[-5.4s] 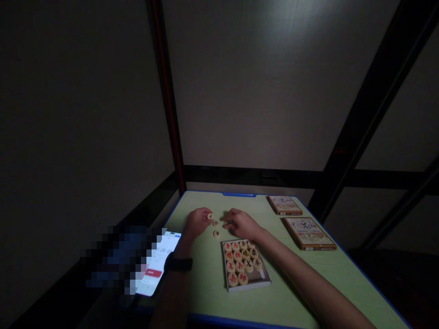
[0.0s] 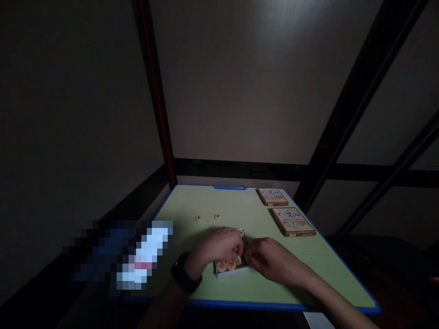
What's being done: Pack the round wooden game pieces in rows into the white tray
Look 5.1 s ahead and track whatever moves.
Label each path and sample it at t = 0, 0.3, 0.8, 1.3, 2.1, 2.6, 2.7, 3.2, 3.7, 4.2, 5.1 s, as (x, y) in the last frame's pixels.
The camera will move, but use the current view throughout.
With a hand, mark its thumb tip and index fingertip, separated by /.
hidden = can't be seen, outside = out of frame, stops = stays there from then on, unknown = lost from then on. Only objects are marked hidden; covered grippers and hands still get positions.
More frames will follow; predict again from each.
round wooden game piece: (198, 218) (198, 218) (198, 218) (198, 218) (198, 218) (198, 218) (198, 218) (200, 219) (201, 220) (205, 214) (215, 219)
round wooden game piece: hidden (246, 257) hidden hidden (259, 244) (251, 256) (246, 259) (239, 262) stops
round wooden game piece: (217, 216) (217, 216) (217, 216) (217, 216) (217, 216) (217, 216) (217, 216) (217, 216) (217, 216) (216, 216) (249, 259)
left hand: (236, 259)/(239, 261) (240, 256)/(241, 256) (237, 237)/(234, 240) (232, 228)/(230, 233) (242, 263)/(251, 264) (234, 254)/(245, 257) (230, 246)/(242, 248) (216, 222)/(224, 222) (198, 220)/(200, 219) (203, 217)/(207, 217) (214, 223)/(216, 224)
right hand: (251, 257)/(250, 269) (249, 262)/(248, 268) (254, 260)/(247, 262) (250, 263)/(252, 263) (256, 249)/(253, 248) (248, 266)/(246, 258) (244, 269)/(241, 258) (240, 274)/(237, 260) (236, 237)/(233, 233) (218, 219)/(218, 218) (251, 262)/(242, 264)

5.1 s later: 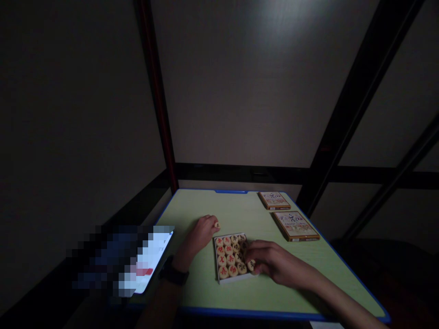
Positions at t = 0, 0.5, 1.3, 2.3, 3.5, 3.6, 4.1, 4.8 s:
round wooden game piece: (216, 224) (217, 225) (234, 230) (251, 266) (255, 268) stops
printed game box: (295, 226) (295, 226) (295, 226) (295, 226) (292, 226) (291, 226) (285, 228) (286, 228)
left hand: (216, 228)/(217, 229) (217, 228)/(218, 229) (234, 234)/(235, 230) (219, 228)/(218, 234) (228, 235)/(225, 242) stops
right hand: (254, 269)/(245, 270) (256, 268)/(245, 268) (248, 244)/(241, 241) (253, 285)/(244, 267) (283, 237)/(283, 220) (282, 235)/(282, 220) (279, 236)/(276, 220) (274, 221)/(272, 215)

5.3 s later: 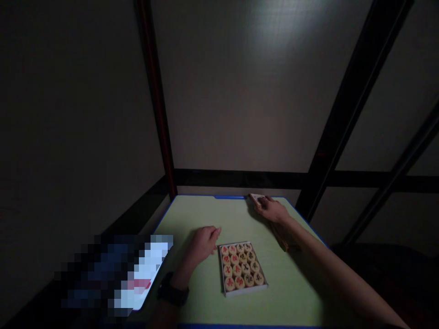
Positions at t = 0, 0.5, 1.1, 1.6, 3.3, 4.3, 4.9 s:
printed game box lid: (259, 202) (237, 249) (240, 266) (242, 269) (278, 226) (241, 225) (241, 226)
printed game box: (288, 238) (288, 238) (288, 238) (288, 238) (285, 245) (245, 245) (243, 243)
left hand: (221, 230)/(218, 242) (221, 227)/(223, 238) (229, 256)/(230, 251) (229, 299)/(232, 247) (281, 243)/(276, 226) (233, 246)/(235, 220) (233, 252)/(234, 215)
right hand: (256, 208)/(258, 201) (227, 259)/(237, 252) (248, 267)/(248, 259) (251, 257)/(246, 245) (291, 228)/(287, 230) (250, 231)/(248, 216) (248, 243)/(248, 218)

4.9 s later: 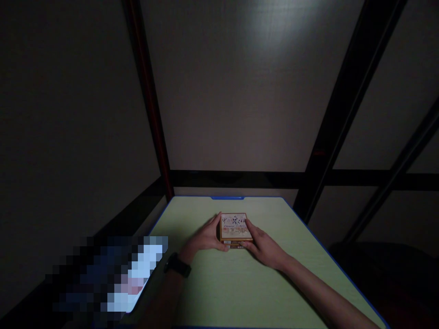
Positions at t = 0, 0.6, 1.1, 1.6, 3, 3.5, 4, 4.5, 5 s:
printed game box lid: (235, 227) (235, 226) (235, 226) (235, 226) (236, 224) (241, 221) (241, 223) (222, 220) (228, 233)
printed game box: (235, 244) (239, 244) (239, 244) (239, 244) (239, 244) (239, 244) (239, 244) (242, 229) (245, 214)
left hand: (227, 253)/(229, 216) (229, 247)/(223, 228) (227, 252)/(222, 233) (231, 285)/(244, 284) (227, 241)/(223, 243) (229, 239)/(225, 238) (223, 235)/(222, 232) (213, 220)/(213, 218) (221, 229)/(221, 226)
right hand: (242, 244)/(243, 218) (246, 251)/(243, 228) (248, 249)/(248, 229) (269, 270)/(265, 282) (241, 220)/(249, 234) (245, 219)/(252, 230) (247, 220)/(249, 225) (242, 226)/(244, 227) (246, 224)/(245, 213)

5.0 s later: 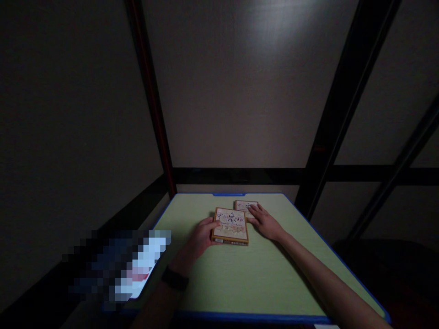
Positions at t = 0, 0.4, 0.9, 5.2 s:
white tray of game pieces: hidden hidden (236, 246) (205, 201)
printed game box lid: (230, 226) (238, 237) (239, 226) (294, 246)
left hand: (222, 223)/(222, 220) (231, 232)/(228, 231) (223, 219)/(233, 229) (208, 203)/(205, 193)
right hand: (247, 219)/(247, 208) (239, 242)/(234, 215) (240, 248)/(235, 209) unknown

